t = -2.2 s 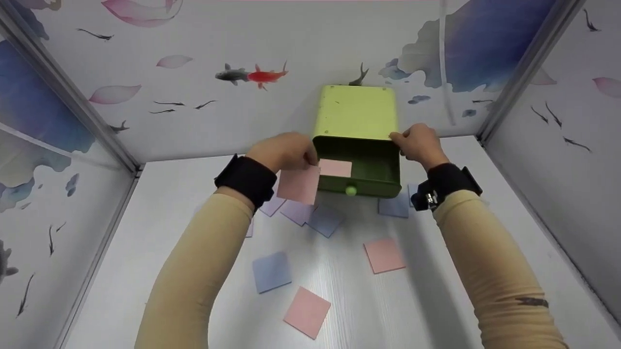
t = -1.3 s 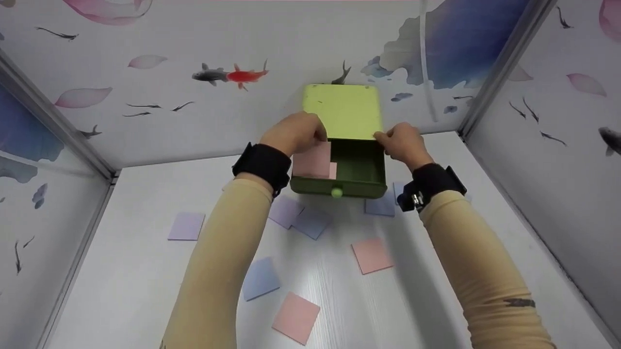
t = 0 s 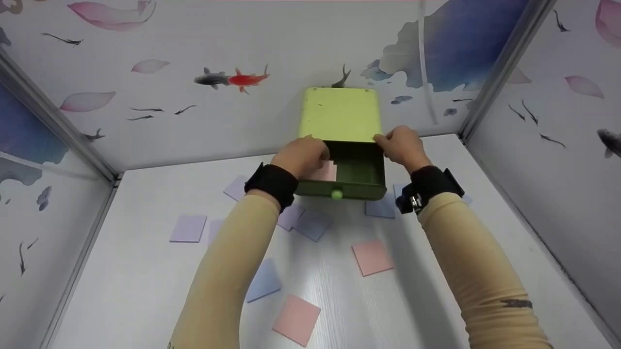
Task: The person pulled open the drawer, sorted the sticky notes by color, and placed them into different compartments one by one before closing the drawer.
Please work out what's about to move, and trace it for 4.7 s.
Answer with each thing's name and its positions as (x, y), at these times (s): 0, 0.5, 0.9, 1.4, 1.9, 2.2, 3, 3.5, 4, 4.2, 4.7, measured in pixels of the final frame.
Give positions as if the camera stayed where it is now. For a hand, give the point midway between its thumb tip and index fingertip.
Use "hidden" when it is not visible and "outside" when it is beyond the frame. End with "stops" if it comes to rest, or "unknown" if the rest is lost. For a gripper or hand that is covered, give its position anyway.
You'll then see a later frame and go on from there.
pink sticky note pad: (373, 257) (373, 257) (373, 257) (373, 257) (373, 257) (373, 257) (370, 260) (373, 259) (378, 261) (381, 263) (399, 252)
left hand: (327, 165) (316, 159) (301, 156) (295, 155) (297, 146) (302, 145) stops
right hand: (384, 147) (383, 147) (384, 148) (391, 152) (395, 211) (379, 233) (368, 259) (369, 257) (374, 250) (378, 250) (394, 240)

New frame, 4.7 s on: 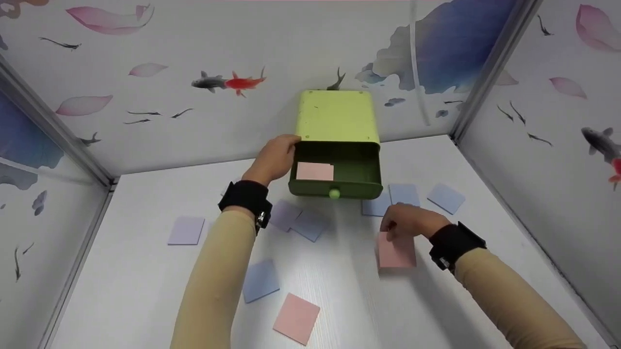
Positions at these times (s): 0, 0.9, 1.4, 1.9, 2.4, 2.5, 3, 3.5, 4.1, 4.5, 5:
pink sticky note pad: (396, 249) (408, 192) (381, 166) (362, 161) (356, 169) (356, 171) stops
right hand: (391, 238) (399, 178) (374, 153) (357, 148) (351, 160) (351, 162) (350, 170) (356, 170) (362, 162) (350, 174) (336, 201)

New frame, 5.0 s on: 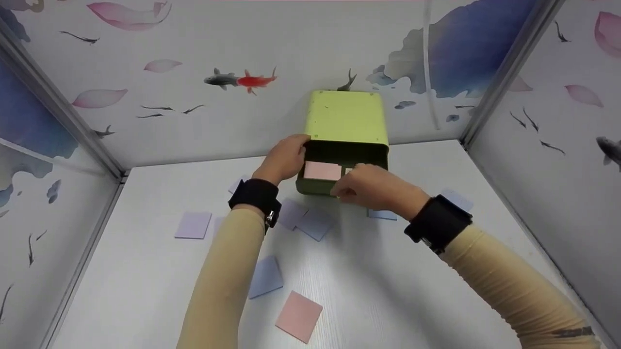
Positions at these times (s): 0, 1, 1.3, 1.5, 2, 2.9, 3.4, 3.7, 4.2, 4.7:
pink sticky note pad: (299, 316) (299, 316) (299, 316) (299, 318) (299, 319) (306, 312) (313, 304) (318, 297) (332, 274) (345, 244)
right hand: (343, 202) (320, 286) (309, 306) (304, 315) (301, 315) (307, 307) (309, 293) (316, 282) (327, 260) (339, 232)

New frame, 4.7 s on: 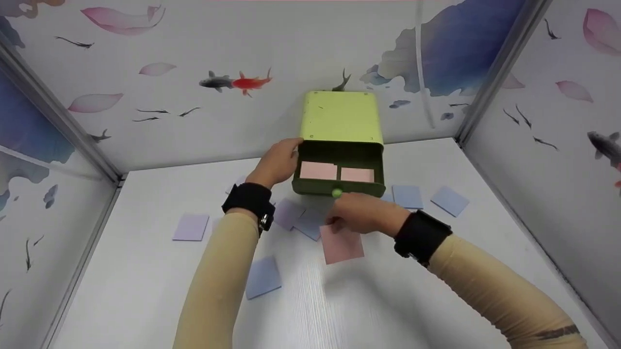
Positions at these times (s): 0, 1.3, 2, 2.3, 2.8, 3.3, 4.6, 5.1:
pink sticky note pad: (342, 242) (360, 156) (357, 169) (356, 172) stops
right hand: (335, 231) (356, 142) (355, 161) (353, 168) (356, 171) (357, 167) (344, 206) (344, 226)

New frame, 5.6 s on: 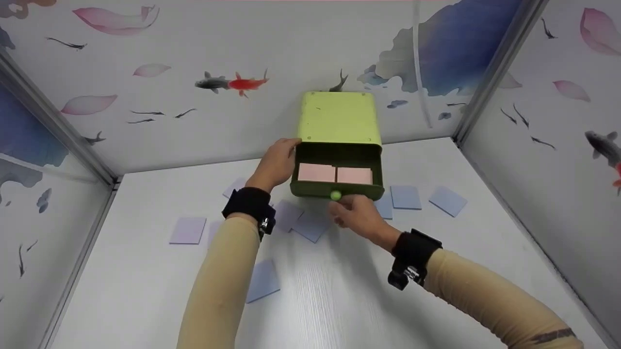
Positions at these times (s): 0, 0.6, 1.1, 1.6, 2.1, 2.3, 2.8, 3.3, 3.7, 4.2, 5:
pink sticky note pad: (316, 174) (318, 169) (319, 160) (319, 151) hidden hidden hidden hidden hidden hidden hidden
pink sticky note pad: (354, 175) (356, 170) (357, 162) (354, 152) hidden hidden hidden hidden hidden hidden hidden
green drawer with round knob: (338, 178) (340, 175) (340, 169) (340, 161) (341, 156) stops
right hand: (335, 209) (339, 196) (339, 187) (337, 176) (339, 167) (342, 164) (342, 163) (344, 164) (345, 166) (341, 163) (347, 181)

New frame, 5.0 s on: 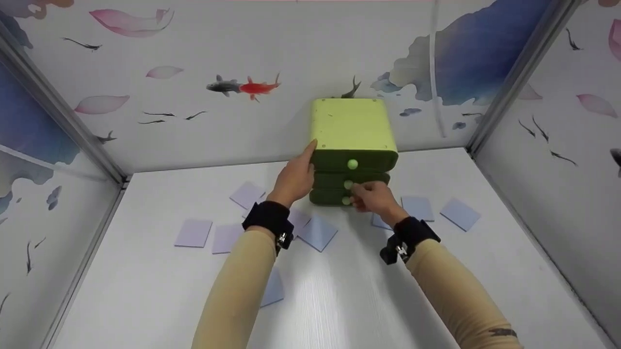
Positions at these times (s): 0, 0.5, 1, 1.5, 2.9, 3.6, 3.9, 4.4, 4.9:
green drawer with round knob: (348, 181) (347, 178) (347, 180) (350, 186) (351, 201) stops
left hand: (319, 154) (315, 159) (317, 163) (317, 164) (316, 162) (316, 164) (317, 166) (316, 167) (306, 178)
right hand: (357, 191) (351, 187) (350, 191) (350, 200) (351, 228) (357, 237) (377, 244) (418, 214) (410, 163)

